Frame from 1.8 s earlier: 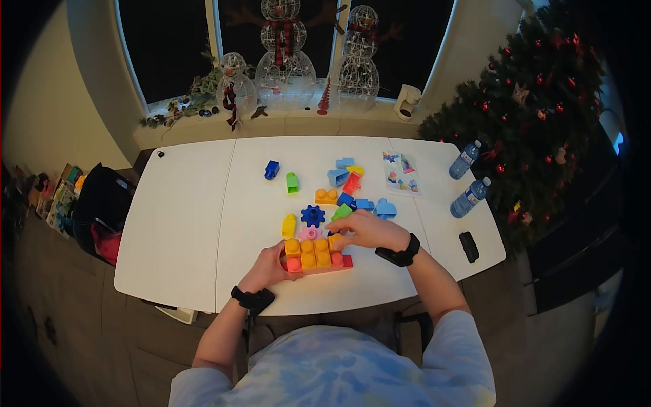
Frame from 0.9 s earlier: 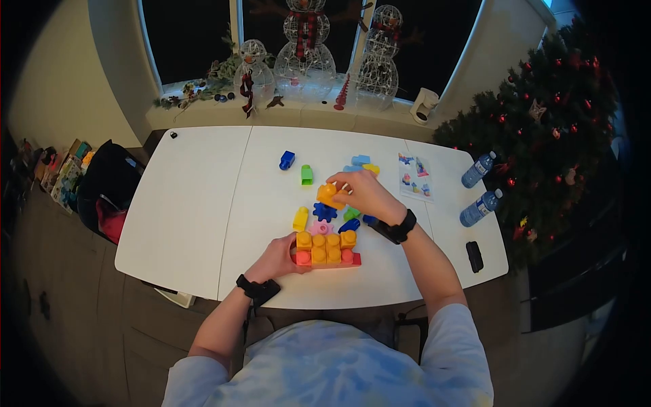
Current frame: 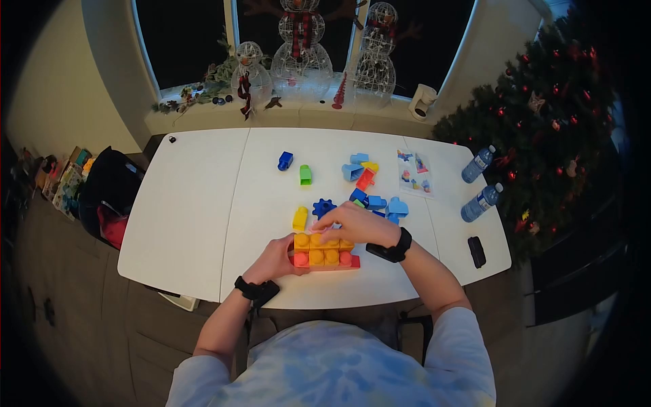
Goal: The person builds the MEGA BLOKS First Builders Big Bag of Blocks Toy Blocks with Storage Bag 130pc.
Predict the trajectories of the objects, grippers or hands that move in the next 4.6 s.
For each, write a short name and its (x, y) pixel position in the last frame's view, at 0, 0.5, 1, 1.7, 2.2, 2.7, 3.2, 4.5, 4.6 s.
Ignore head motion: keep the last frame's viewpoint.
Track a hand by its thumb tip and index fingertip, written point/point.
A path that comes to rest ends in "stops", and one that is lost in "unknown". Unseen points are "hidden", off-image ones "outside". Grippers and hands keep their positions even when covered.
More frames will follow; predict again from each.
block structure on a red base: (324, 255) (274, 243) (277, 228) (286, 225) (291, 217) (294, 215) (295, 216) (289, 222) (294, 218)
orange two-stud block: (324, 241) (272, 228) (273, 214) (282, 212) (286, 205) (290, 202) stops
yellow single-stud block: (300, 218) (300, 218) (300, 218) (300, 218) (348, 228) (344, 243) (335, 246) (270, 200) (271, 202)
dark blue single-stud block: (285, 161) (285, 161) (285, 160) (330, 192) (337, 190) stops
green single-stud block: (305, 175) (305, 175) (305, 178) (330, 185) (350, 190) stops
dark blue gear block: (323, 209) (330, 203) (350, 210) stops
left hand: (307, 267)/(304, 239) (259, 260)/(258, 231) (267, 245)/(260, 217) (276, 241)/(266, 212) (284, 234)/(271, 203) (284, 230)/(273, 203) stops
right hand: (327, 236)/(314, 222) (321, 237)/(298, 230) (296, 173)/(285, 155) (340, 197)/(322, 192) (356, 233)/(353, 212) (338, 243)/(344, 226) (333, 258)/(328, 236) (271, 208)/(267, 192) (279, 195)/(274, 177)

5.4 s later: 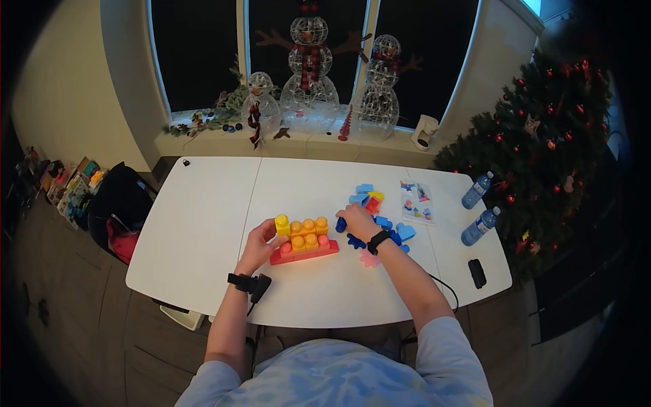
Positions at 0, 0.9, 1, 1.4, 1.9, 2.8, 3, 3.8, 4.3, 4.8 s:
dark blue single-stud block: (342, 223) (296, 221) stops
dark blue single-stud block: (368, 220) (368, 220) (368, 220) (368, 220) (368, 220) (315, 211) (314, 208) (311, 219) stops
right hand: (348, 221)/(338, 215) (297, 228)/(296, 212) (297, 229)/(297, 213) (297, 228)/(297, 214) (373, 215)/(375, 209) (319, 218)/(312, 202) (317, 217)/(310, 197) (310, 229)/(304, 210) (385, 187)/(375, 178) (377, 198)/(379, 186)

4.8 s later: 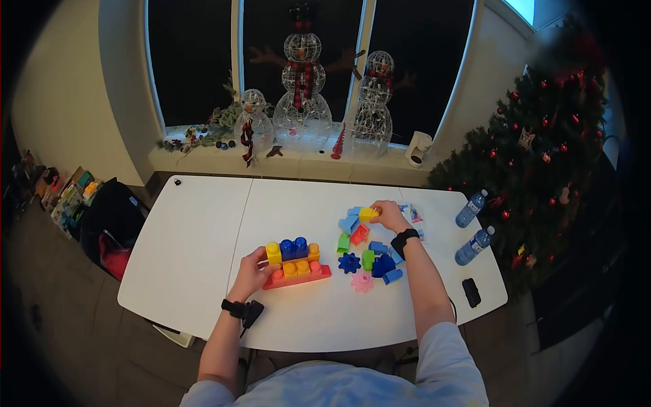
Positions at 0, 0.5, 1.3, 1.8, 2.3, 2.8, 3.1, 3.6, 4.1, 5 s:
yellow single-stud block: (368, 215) (317, 245) (315, 247) (313, 250) (311, 254) (312, 252) (313, 251) (315, 249) (315, 249) (314, 256)
dark blue single-stud block: (378, 269) (378, 269) (378, 269) (378, 269) (378, 269) (378, 269) (378, 269) (378, 269) (373, 266) (286, 240)
green single-stud block: (344, 243) hidden hidden (338, 247) (281, 230) (269, 245) stops
left hand: (277, 262)/(275, 250) (278, 260)/(271, 242) (279, 259)/(273, 244) (275, 258)/(269, 238) (278, 258)/(272, 239) (277, 258)/(274, 241) (277, 258)/(273, 241) (273, 255)/(267, 235) (276, 255)/(271, 236) (277, 255)/(273, 238)
right hand: (369, 221)/(371, 208) (321, 245)/(316, 234) (315, 251)/(310, 238) (333, 241)/(342, 234) (287, 230)/(285, 211) (276, 246)/(270, 232) (278, 249)/(270, 230) (374, 249)/(376, 243) (370, 269)/(376, 254) (293, 244)/(291, 226)

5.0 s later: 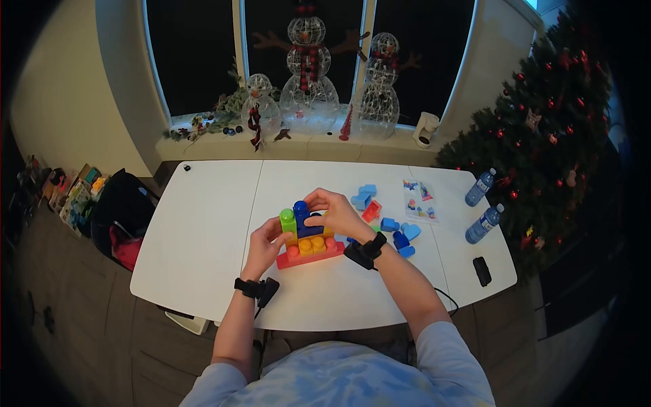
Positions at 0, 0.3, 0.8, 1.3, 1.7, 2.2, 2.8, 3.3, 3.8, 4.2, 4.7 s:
dark blue single-stud block: (301, 212) (302, 215) (305, 216) (309, 217) (308, 217) (308, 217) (311, 215) (319, 218) stops
dark blue single-stud block: (401, 240) (401, 240) (400, 239) (400, 238) (392, 229) (320, 210) (322, 212) stops
green single-stud block: (380, 235) (380, 235) (380, 235) (380, 235) (380, 235) (380, 235) (380, 235) (380, 235) (380, 235) (380, 235) (366, 206)
red block: (371, 212) (371, 212) (371, 212) (371, 212) (371, 212) (371, 212) (371, 212) (371, 212) (386, 213) (425, 228) (425, 228)
left hand: (291, 232)/(286, 215) (292, 232)/(287, 215) (292, 232)/(286, 216) (297, 232)/(287, 212) (301, 230)/(293, 213) (302, 230)/(294, 214) stops
right hand: (307, 220)/(305, 202) (307, 224)/(307, 207) (327, 211)/(331, 185) (398, 242)/(406, 234) (391, 235)/(394, 221) (321, 218)/(317, 199) (320, 222)/(317, 203) (377, 220)/(375, 207) (374, 221)/(370, 195) (379, 226)/(385, 213) (365, 210)/(366, 191)

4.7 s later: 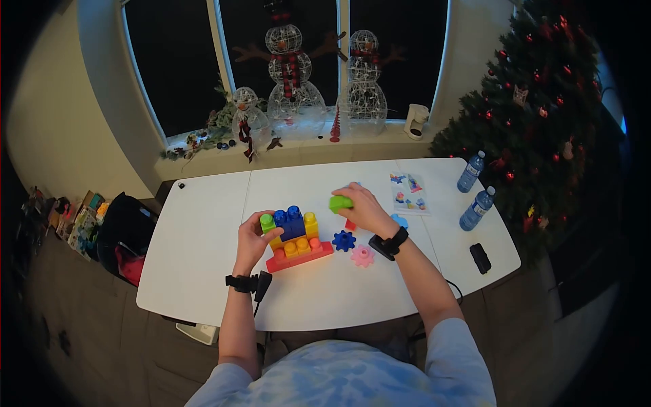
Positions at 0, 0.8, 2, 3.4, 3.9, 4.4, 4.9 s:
green single-stud block: (341, 203) (308, 213) (310, 213) hidden (309, 218) stops
medium blue single-stud block: (391, 247) (391, 247) (391, 247) (274, 210) stops
medium blue single-stud block: (375, 220) (375, 220) (375, 220) (375, 220) (375, 220) (375, 220) (374, 207)
right hand: (342, 207)/(341, 189) (306, 221)/(299, 200) (386, 221)/(394, 215) (281, 214)/(271, 198) (290, 208)/(281, 183) (376, 218)/(378, 207) (377, 214)/(379, 206)

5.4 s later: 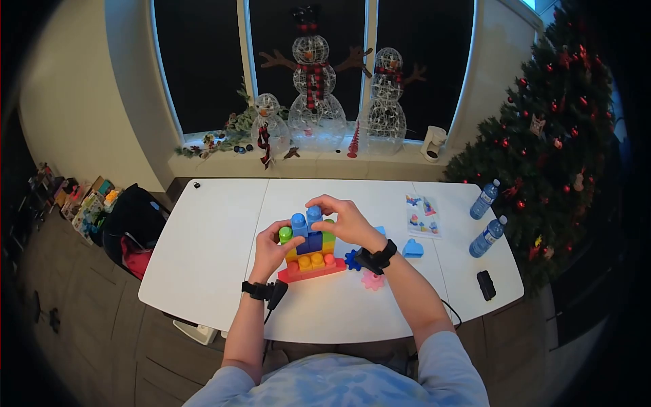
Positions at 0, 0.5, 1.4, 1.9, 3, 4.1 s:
medium blue single-stud block: (315, 216) (313, 220) (314, 222) (315, 223) (315, 223) (314, 229)
light blue rounded block: (378, 246) (378, 246) (378, 246) (388, 245) (324, 191) (304, 214)
right hand: (313, 225)/(308, 203) (312, 228)/(308, 209) (377, 228)/(381, 218) (396, 244)/(392, 234) (317, 199)/(324, 171) (309, 215)/(300, 199)

